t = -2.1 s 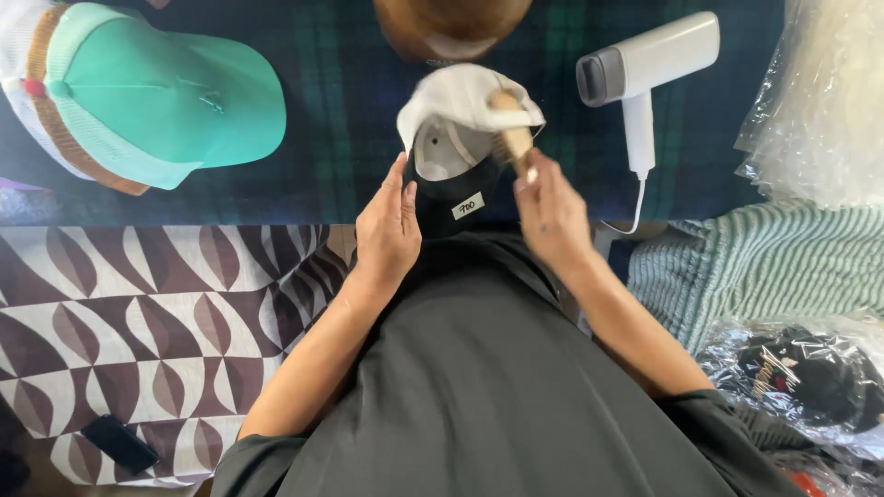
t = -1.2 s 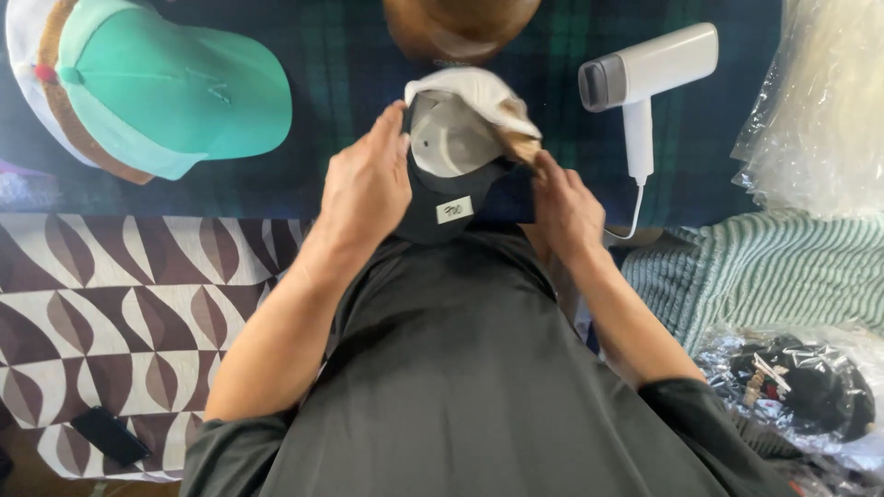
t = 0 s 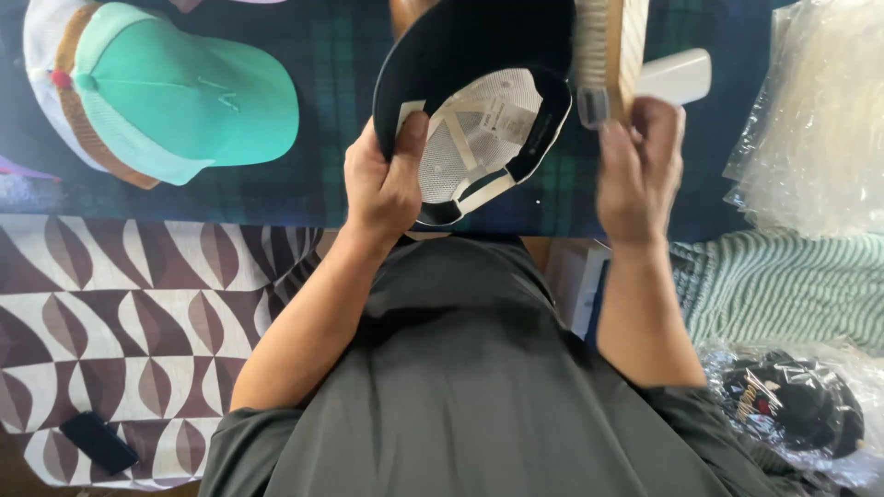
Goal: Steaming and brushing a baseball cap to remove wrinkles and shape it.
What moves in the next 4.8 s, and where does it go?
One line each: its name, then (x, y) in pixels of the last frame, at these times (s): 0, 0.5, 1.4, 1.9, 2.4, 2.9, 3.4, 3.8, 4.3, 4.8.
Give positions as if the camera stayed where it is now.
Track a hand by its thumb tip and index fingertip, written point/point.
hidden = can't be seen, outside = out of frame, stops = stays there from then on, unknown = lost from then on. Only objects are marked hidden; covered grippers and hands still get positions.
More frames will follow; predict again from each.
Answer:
black and white trucker cap: (472, 113) (499, 122) (457, 155) (485, 174) (444, 164) (405, 171) (396, 144) (393, 144) (418, 155) (411, 164)
wooden bristle brush: (616, 72) (483, 190) (556, 155) (447, 179) (601, 120) (544, 153) (418, 218) (424, 241) (479, 221) (567, 165)
left hand: (416, 121)/(431, 127) (437, 140)/(431, 92) (406, 146)/(416, 147) (434, 186)/(435, 159) (452, 242)/(490, 217) (375, 209)/(400, 199) (338, 191)/(383, 177) (336, 168)/(358, 168) (348, 173)/(387, 170) (335, 156)/(380, 155)
right hand: (616, 128)/(626, 119) (507, 230)/(508, 215) (558, 212)/(572, 195) (473, 211)/(480, 212) (539, 183)/(557, 180) (493, 221)/(521, 205) (461, 229)/(461, 224) (462, 243)/(468, 240) (507, 224)/(510, 225) (575, 193)/(583, 199)

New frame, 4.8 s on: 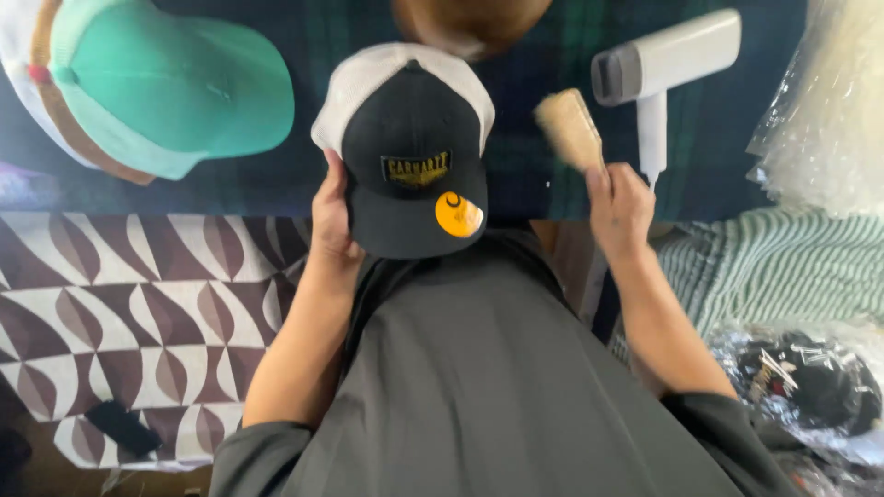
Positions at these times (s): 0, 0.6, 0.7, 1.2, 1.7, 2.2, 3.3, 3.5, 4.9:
black and white trucker cap: (409, 149) (446, 151) (442, 165) (443, 159) (431, 146) (423, 152) (420, 142) (422, 120) (423, 170)
wooden bristle brush: (576, 141) (440, 201) (527, 109) (559, 125) (460, 221) (435, 272) (570, 125) (490, 193) (548, 122)
left hand: (328, 145)/(376, 140) (386, 149)/(410, 167) (389, 149)/(414, 168) (377, 144)/(409, 165) (347, 146)/(396, 136) (332, 148)/(379, 138) (373, 137)/(387, 114) (388, 126)/(422, 150) (380, 175)/(420, 153)
right hand: (584, 171)/(593, 176) (485, 213)/(502, 204) (539, 162)/(553, 166) (562, 169)/(581, 183) (507, 228)/(519, 224) (478, 262)/(495, 259) (586, 164)/(579, 176) (536, 204)/(553, 203) (561, 168)/(571, 182)

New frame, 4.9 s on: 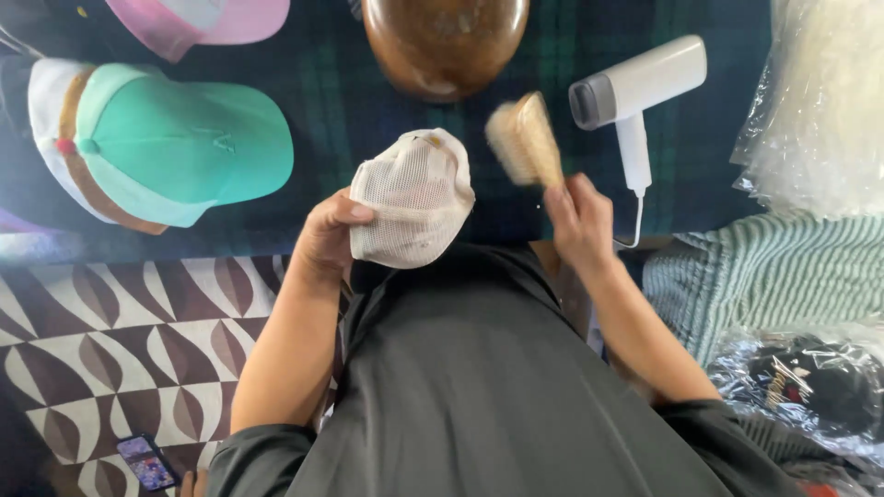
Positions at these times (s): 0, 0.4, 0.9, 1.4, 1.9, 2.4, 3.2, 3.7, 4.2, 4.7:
black and white trucker cap: (412, 203) (412, 189) (400, 175) (438, 214) (446, 218) (442, 187) (411, 194) (420, 210) (457, 150) (465, 159)
wooden bristle brush: (532, 149) (561, 122) (530, 128) (545, 104) (516, 94) (501, 177) (567, 130) (558, 117) (556, 110) (553, 99)
left hand: (372, 211)/(408, 188) (344, 200)/(394, 165) (354, 197)/(406, 149) (369, 230)/(435, 171) (423, 202)/(443, 198) (416, 190)/(406, 205) (373, 222)/(374, 240) (403, 204)/(391, 232) (329, 150)/(373, 106) (395, 216)/(383, 137)
right hand: (547, 192)/(558, 204) (566, 154)/(572, 161) (509, 180)/(525, 186) (525, 184)/(525, 169) (511, 177)/(530, 164) (522, 222)/(536, 186) (572, 172)/(580, 164) (553, 147)/(566, 117) (574, 105)/(563, 102) (571, 165)/(564, 93)

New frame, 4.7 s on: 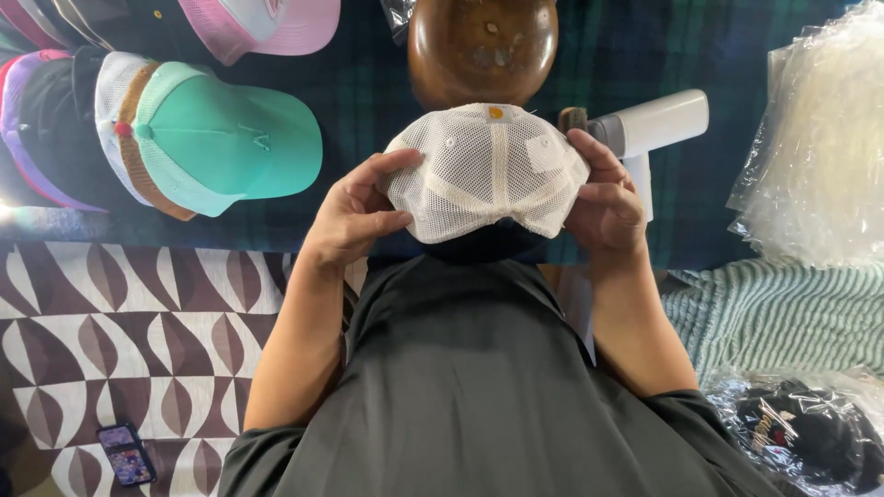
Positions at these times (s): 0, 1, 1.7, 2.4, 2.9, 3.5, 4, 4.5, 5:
black and white trucker cap: (483, 181) (494, 213) (476, 178) (433, 111) (508, 143) (480, 157) (589, 106) outside outside
left hand: (415, 226)/(412, 154) (388, 184)/(400, 184) (394, 137)/(424, 134) (344, 212)/(400, 188) (362, 152)/(367, 114) (373, 109)/(429, 119) (484, 118)/(510, 105) (583, 118)/(586, 80) (476, 176)/(481, 158)
right hand: (578, 195)/(576, 131) (612, 180)/(605, 177) (568, 137)/(535, 140) (369, 242)/(368, 190) (561, 161)/(532, 136) (576, 136)/(534, 136) (636, 170)/(623, 146) outside outside

